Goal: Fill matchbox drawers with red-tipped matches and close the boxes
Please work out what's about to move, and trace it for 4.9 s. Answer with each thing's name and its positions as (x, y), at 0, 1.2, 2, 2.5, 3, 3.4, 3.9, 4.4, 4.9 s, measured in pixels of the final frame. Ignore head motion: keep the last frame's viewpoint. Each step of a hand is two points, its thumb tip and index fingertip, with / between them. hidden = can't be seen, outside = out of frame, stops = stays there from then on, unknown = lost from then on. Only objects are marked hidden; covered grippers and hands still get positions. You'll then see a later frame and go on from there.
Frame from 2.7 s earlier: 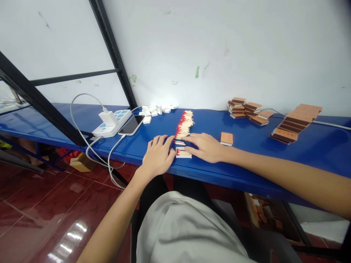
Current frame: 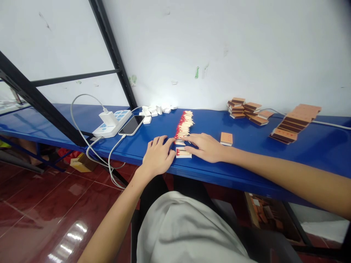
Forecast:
right hand: (184, 147)/(180, 140) (191, 143)/(191, 145) (190, 142)/(191, 145) (187, 141)/(189, 144) (181, 145)/(187, 144) (187, 143)/(186, 145) (188, 141)/(189, 144) (189, 142)/(190, 144) (184, 142)/(186, 145)

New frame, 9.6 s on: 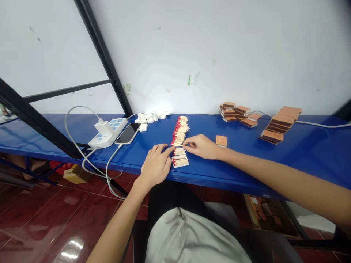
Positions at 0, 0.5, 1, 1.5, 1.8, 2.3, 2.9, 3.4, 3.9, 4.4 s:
left hand: (168, 156)/(175, 148) (169, 156)/(175, 148) (169, 155)/(175, 149) (169, 156)/(175, 148) (168, 156)/(174, 151) (168, 156)/(172, 157) (168, 157)/(180, 150) (168, 157)/(181, 153) stops

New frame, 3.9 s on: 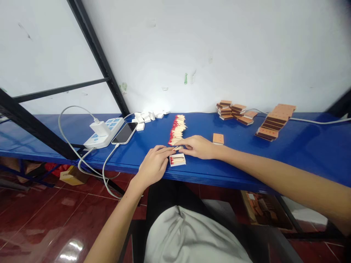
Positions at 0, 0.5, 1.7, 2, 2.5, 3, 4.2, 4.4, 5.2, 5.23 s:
left hand: (166, 157)/(178, 152) (166, 158)/(178, 153) (166, 157)/(176, 147) (166, 157)/(175, 148) (166, 157)/(175, 148) (166, 157)/(175, 147) (177, 162)/(178, 153) (176, 160)/(177, 152) (170, 159)/(172, 160) (171, 160)/(172, 160)
right hand: (179, 150)/(174, 146) (179, 150)/(178, 151) (181, 150)/(183, 148) (183, 150)/(186, 148) (184, 146)/(187, 146) (179, 155)/(183, 156) (176, 153)/(180, 154) (182, 146)/(186, 150) (186, 153)/(185, 155) (186, 154)/(186, 155)

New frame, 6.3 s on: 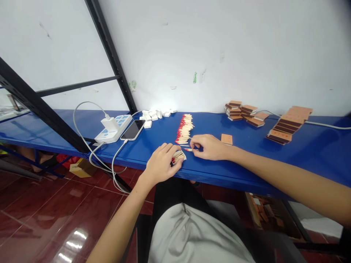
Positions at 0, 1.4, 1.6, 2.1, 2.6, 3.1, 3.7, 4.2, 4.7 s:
right hand: (194, 150)/(194, 149) (192, 153)/(193, 157) (193, 154)/(193, 157) (193, 152)/(182, 146) (193, 153)/(188, 150) (194, 153)/(193, 153) (193, 152)/(190, 149) (193, 153)/(191, 151) (193, 153)/(190, 153)

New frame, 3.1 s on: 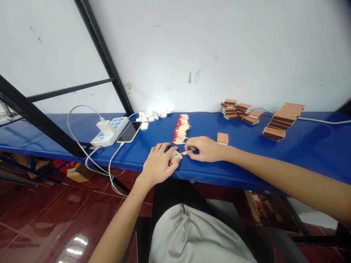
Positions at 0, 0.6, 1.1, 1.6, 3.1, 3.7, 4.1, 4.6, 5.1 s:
left hand: (179, 158)/(179, 149) (178, 157)/(175, 155) (173, 157)/(176, 155) (177, 156)/(180, 149) (178, 156)/(180, 149) (178, 156)/(180, 149) (176, 156)/(177, 152) (176, 156)/(177, 152) (176, 157)/(175, 150)

